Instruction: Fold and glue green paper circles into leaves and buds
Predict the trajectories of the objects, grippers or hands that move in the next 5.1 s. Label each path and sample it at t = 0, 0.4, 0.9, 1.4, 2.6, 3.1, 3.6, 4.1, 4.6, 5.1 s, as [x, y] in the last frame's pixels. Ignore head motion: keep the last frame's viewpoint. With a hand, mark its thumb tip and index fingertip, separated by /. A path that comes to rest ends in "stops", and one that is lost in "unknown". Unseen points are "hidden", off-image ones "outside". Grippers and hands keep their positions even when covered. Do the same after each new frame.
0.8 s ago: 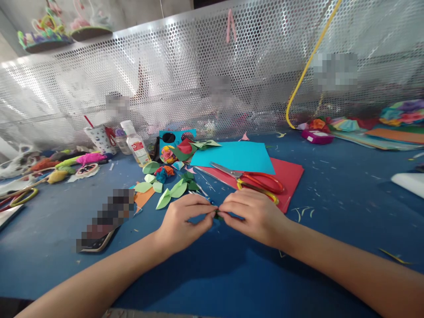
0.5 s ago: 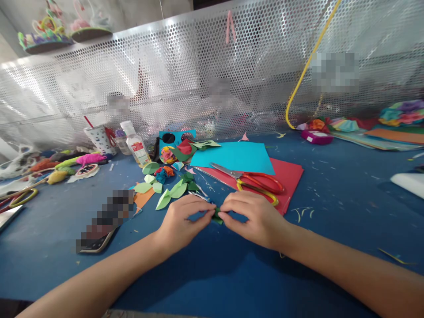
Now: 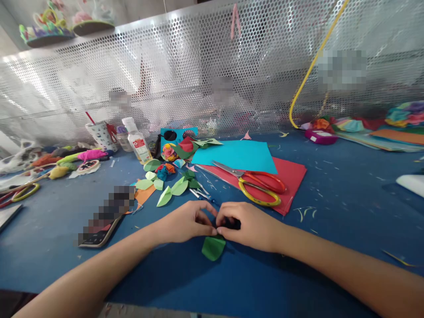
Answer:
dark green paper leaf piece: [213, 246] [213, 235] [218, 231] stops
left hand: [218, 232]/[218, 221] [222, 222]/[221, 220] [219, 232]/[222, 229] [219, 234]/[218, 229] [220, 233]/[221, 228] [219, 233]/[218, 229] [220, 234]/[219, 229] [220, 234]/[216, 230] [220, 235]/[217, 230] [221, 238]/[216, 232]
right hand: [223, 229]/[221, 230] [225, 223]/[227, 228] [226, 221]/[221, 222] [229, 230]/[226, 228] [228, 226]/[224, 228] [227, 229]/[227, 230] [230, 227]/[231, 229] [230, 226]/[231, 228] stops

